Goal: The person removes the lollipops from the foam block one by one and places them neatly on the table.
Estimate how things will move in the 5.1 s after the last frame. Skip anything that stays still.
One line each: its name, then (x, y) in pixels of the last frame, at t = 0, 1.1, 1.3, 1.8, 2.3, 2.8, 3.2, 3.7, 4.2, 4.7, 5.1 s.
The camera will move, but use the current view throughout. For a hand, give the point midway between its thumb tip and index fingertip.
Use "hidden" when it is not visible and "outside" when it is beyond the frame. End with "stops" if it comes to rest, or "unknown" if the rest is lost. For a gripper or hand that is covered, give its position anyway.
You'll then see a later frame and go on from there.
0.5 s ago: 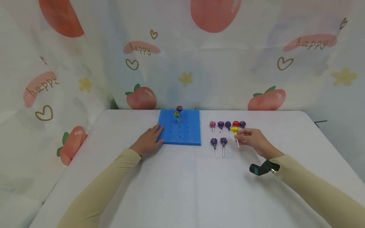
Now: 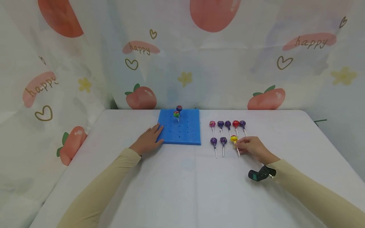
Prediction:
right hand: (240, 144) (239, 148) (239, 148) (242, 148) (238, 148) (241, 147) (239, 150) (243, 148) (228, 123) (198, 110) (186, 116)

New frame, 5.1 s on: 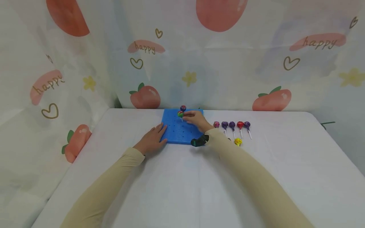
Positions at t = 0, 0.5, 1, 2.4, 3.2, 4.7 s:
green lollipop: (181, 115) (181, 115) (182, 114) (232, 119) (251, 139) (248, 143)
right hand: (190, 116) (187, 117) (188, 114) (237, 124) (256, 143) (255, 150)

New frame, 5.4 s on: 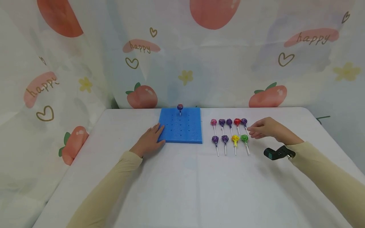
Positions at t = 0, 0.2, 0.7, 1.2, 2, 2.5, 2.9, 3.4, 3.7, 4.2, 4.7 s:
purple lollipop: (180, 108) (180, 108) (180, 108) (180, 108) (180, 108) (180, 108) (181, 106) (184, 105) (187, 103) (195, 103) (224, 111)
right hand: (253, 130) (242, 124) (207, 112) (195, 107) (185, 111) (186, 111) (187, 108) (190, 107) (192, 106) (200, 107) (228, 116)

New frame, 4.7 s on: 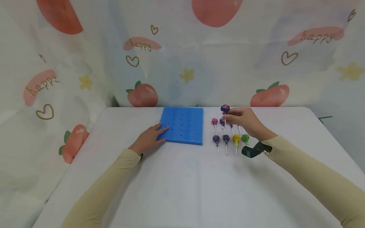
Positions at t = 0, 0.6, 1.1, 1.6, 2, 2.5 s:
purple lollipop: (225, 111) (254, 128) (255, 139) stops
right hand: (230, 116) (259, 131) (261, 142) stops

